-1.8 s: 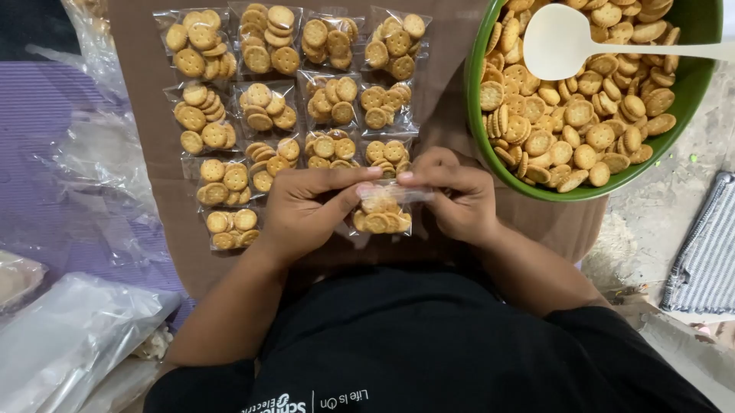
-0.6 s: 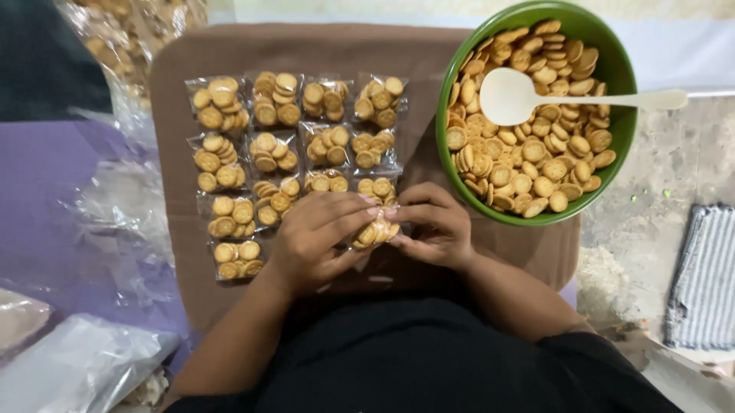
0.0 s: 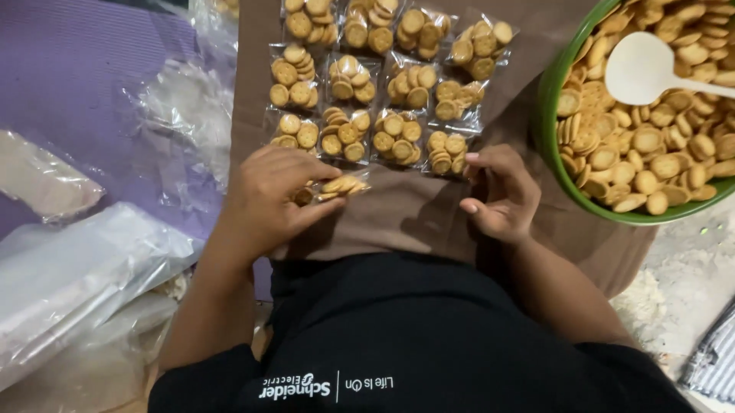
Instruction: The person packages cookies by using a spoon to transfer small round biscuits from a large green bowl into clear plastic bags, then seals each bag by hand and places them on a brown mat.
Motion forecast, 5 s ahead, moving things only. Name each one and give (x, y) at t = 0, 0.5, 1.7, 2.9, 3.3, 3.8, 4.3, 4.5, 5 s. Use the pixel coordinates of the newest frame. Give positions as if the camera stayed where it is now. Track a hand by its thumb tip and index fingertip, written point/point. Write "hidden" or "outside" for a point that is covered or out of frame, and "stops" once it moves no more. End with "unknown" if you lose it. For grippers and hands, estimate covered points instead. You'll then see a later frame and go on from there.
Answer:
sealed clear bag of biscuits: (342, 187) (349, 189) (326, 186) stops
small clear plastic bag: hidden hidden hidden (461, 189) (448, 170) (450, 162) (446, 154) (443, 155) (453, 182)
left hand: (347, 199)/(339, 175) (349, 198)/(338, 176) (221, 150)/(202, 164) (430, 183)/(426, 186) (430, 153)/(434, 159) (430, 143)/(433, 154) (433, 139)/(439, 148) (435, 139)/(435, 145) (440, 147)/(446, 161)
right hand: (461, 205)/(469, 156) (457, 187)/(464, 160) (458, 184)/(461, 162) (475, 241)/(458, 180) (477, 182)/(464, 181) (494, 165)/(484, 156) (476, 171)/(475, 166) (470, 173)/(468, 169) (509, 176)/(474, 150)

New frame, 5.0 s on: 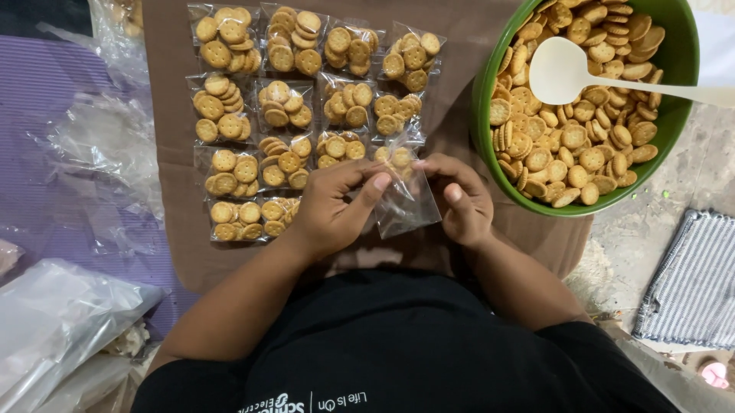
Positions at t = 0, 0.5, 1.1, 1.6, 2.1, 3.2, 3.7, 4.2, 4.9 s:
small clear plastic bag: (404, 201) (408, 200) (392, 205) (386, 206) (399, 201) (380, 212) (393, 211) stops
left hand: (385, 171)/(394, 182) (396, 188)/(405, 175) (394, 199)/(396, 188) (405, 215)/(401, 186) (384, 184)/(403, 190) (380, 171)/(373, 194) (411, 233)/(401, 190) (407, 232)/(410, 196) (403, 222)/(422, 187)
right hand: (457, 187)/(422, 163) (463, 206)/(420, 161) (392, 218)/(396, 219) (396, 215)/(394, 205) (410, 205)/(401, 200) (399, 227)/(391, 222) (413, 219)/(401, 210) (394, 225)/(393, 203) (424, 247)/(441, 228)

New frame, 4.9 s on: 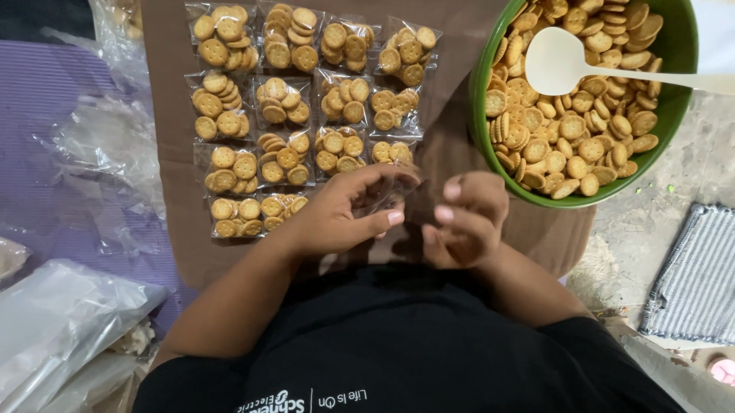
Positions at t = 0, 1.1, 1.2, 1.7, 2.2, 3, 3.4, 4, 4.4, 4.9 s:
small clear plastic bag: (388, 197) (405, 218) (401, 219) (401, 224) (400, 227) (401, 230) (398, 233) (400, 230) (399, 231) (392, 220)
left hand: (403, 211)/(421, 175) (406, 225)/(435, 192) (405, 227)/(434, 198) (406, 227)/(438, 195) (399, 224)/(434, 196) (397, 222)/(436, 210) (403, 223)/(434, 206) (401, 218)/(430, 200) (407, 222)/(433, 211) (401, 209)/(429, 195)
right hand: (424, 236)/(441, 216) (396, 225)/(402, 219) (399, 228)/(396, 217) (412, 223)/(402, 226) (412, 232)/(403, 226) (402, 262)/(385, 256) (409, 261)/(383, 243) (423, 251)/(388, 240) (408, 269)/(381, 255) (421, 261)/(407, 225)

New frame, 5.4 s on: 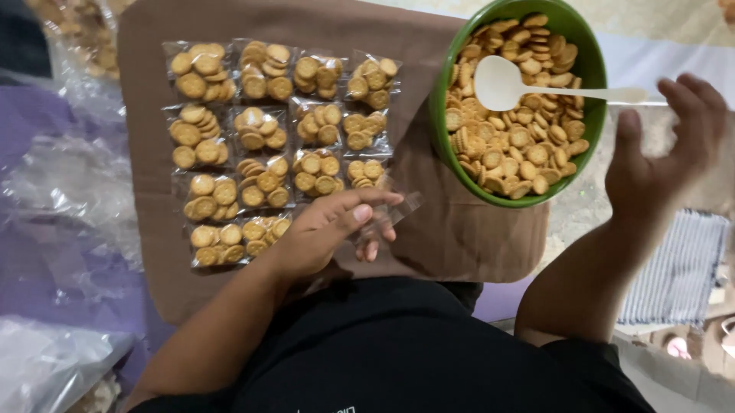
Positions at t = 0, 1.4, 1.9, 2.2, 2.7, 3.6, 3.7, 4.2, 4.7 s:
white plastic spoon: (534, 89) (630, 81) (556, 102) (553, 95) (556, 128) (478, 184) (476, 184) (482, 185) (608, 137)
left hand: (368, 212)/(399, 200) (371, 214)/(401, 206) (374, 215)/(403, 206) (373, 215)/(402, 206) (366, 207)/(398, 202) (362, 199)/(395, 204) (361, 198)/(396, 196) (363, 199)/(400, 186) (357, 212)/(401, 200)
right hand: (630, 105)/(661, 84) (671, 131)/(654, 123) (616, 134)/(594, 127) (614, 124)/(590, 117) (642, 147)/(617, 143) (571, 208)/(552, 198) (570, 210)/(549, 202) (575, 221)/(553, 210) (693, 182)/(665, 175)

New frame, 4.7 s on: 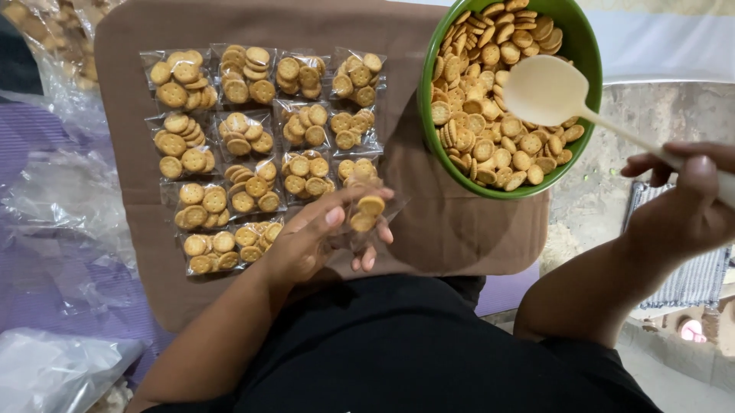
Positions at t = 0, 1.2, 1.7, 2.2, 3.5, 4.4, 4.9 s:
white plastic spoon: (602, 122) (548, 103) (535, 126) (467, 171) (578, 115) (554, 105) (516, 144)
small round biscuit: hidden hidden hidden hidden hidden (497, 98) (449, 148)
right hand: (697, 164)/(667, 158) (628, 121)/(606, 118) (642, 141)/(622, 145) (574, 181)/(551, 183) (667, 150)/(645, 142) (638, 123)/(614, 125) (626, 152)/(596, 158)

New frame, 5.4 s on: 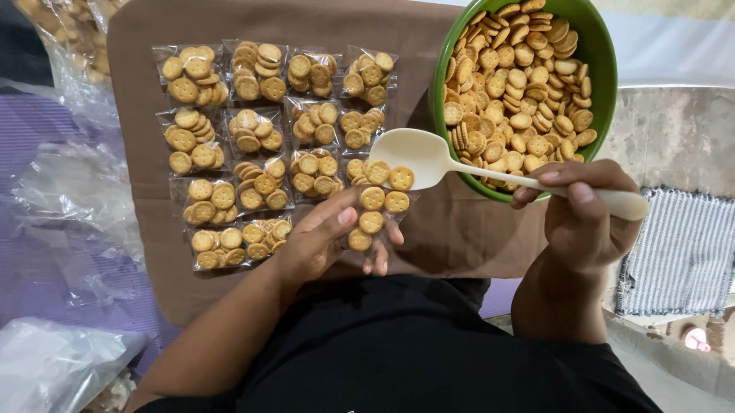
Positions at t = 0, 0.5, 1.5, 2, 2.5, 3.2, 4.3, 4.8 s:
small clear plastic bag: (373, 216) (369, 215) (369, 216) (360, 224) (350, 213) (352, 197) (358, 215) (364, 210)
white plastic spoon: (469, 169) (474, 175) (497, 164) (594, 125) (515, 103) (515, 103) (526, 103) (553, 82)
small round biscuit: (401, 179) (393, 177) (403, 157) (403, 157) (403, 157) (397, 185) (356, 204) (383, 196)
left hand: (355, 213)/(397, 193) (350, 211)/(394, 194) (348, 215)/(396, 194) (349, 246)/(390, 214) (326, 215)/(378, 188) (314, 200)/(378, 168) (317, 212)/(388, 201) (324, 210)/(391, 197)
right hand: (579, 187)/(550, 188) (589, 219)/(556, 206) (612, 210)/(586, 201) (696, 173)/(670, 166) (630, 232)/(640, 220) (408, 185)/(407, 176) (567, 172)/(596, 152) (622, 112)/(607, 101)

